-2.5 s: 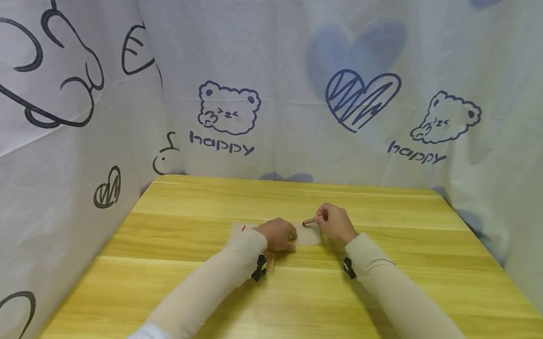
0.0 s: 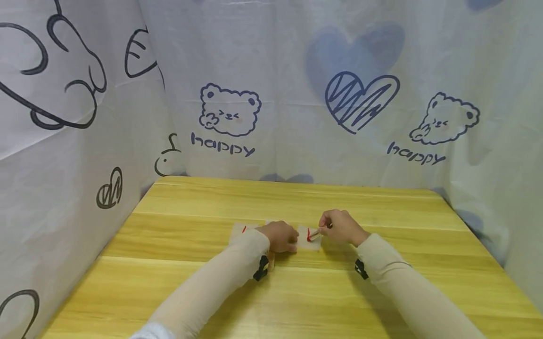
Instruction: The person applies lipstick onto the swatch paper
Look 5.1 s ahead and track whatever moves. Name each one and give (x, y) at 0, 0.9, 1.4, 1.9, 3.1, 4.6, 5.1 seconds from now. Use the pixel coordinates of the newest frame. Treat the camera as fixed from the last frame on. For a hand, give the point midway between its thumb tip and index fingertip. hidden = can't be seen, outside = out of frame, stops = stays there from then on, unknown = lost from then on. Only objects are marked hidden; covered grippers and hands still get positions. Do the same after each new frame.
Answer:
silver tube of red lipstick: (316, 234) (316, 241) (317, 242) (317, 229) (300, 234) stops
left hand: (295, 242) (294, 244) (294, 246) (297, 234) (300, 230) (294, 224) (294, 224)
right hand: (316, 227) (316, 231) (316, 230) (318, 223) (306, 226) (302, 226) (300, 234)

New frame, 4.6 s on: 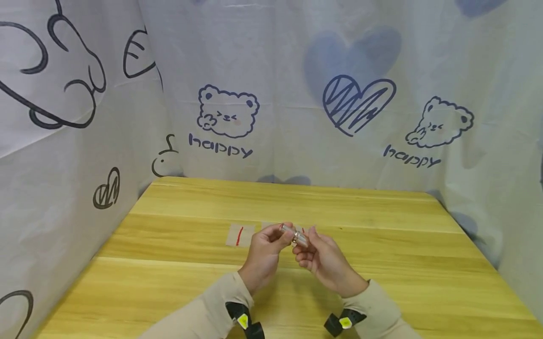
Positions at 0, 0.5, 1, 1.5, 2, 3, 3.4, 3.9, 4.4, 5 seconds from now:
silver tube of red lipstick: (296, 236) (297, 237) (299, 235) (304, 240) (305, 242) (297, 253) (294, 254) (294, 255) (296, 258) (292, 260)
clear lipstick cap: (265, 261) (265, 261) (265, 261) (265, 261) (264, 258) (276, 252) (279, 253) (281, 254) stops
left hand: (291, 226) (291, 226) (286, 227) (267, 249) (269, 260) (280, 251) (286, 252) (288, 254) (290, 256) (293, 256)
right hand: (299, 228) (297, 236) (301, 235) (308, 240) (309, 242) (299, 249) (296, 247) (296, 248) (296, 247) (292, 255)

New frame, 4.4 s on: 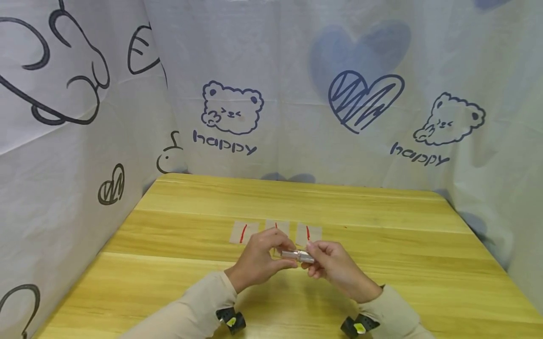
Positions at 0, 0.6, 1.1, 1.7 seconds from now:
silver tube of red lipstick: (300, 257) (296, 258) (319, 239) (338, 235)
clear lipstick cap: (287, 254) (289, 254) (319, 233) (339, 230)
left hand: (294, 254) (297, 254) (275, 230) (243, 246)
right hand: (300, 246) (296, 254) (311, 239) (329, 233)

